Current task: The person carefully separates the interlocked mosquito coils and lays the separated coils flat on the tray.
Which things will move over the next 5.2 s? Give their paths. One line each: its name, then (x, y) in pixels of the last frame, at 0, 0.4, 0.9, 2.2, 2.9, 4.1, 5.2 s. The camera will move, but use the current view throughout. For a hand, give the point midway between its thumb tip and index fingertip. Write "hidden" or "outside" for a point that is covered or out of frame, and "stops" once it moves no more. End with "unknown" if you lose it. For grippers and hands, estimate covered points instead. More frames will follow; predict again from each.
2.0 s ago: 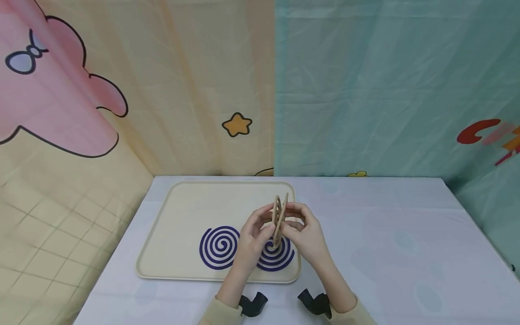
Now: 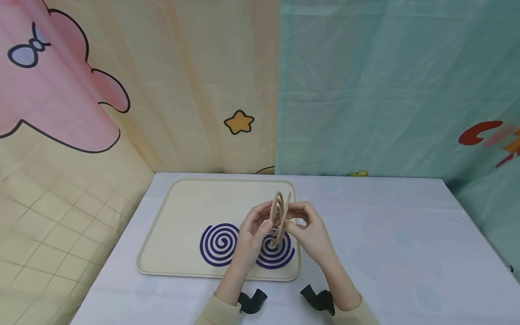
beige spiral mosquito coil: (277, 215) (275, 212) (266, 208) (233, 204) (226, 205) (229, 206) hidden
beige spiral mosquito coil: (284, 219) (289, 225) (292, 225) (292, 217) (283, 203) (272, 205) hidden
left hand: (271, 213) (269, 213) (257, 207) (214, 197) (212, 197) (231, 221) unknown
right hand: (283, 215) (287, 214) (294, 211) (301, 204) (291, 195) (279, 198) unknown

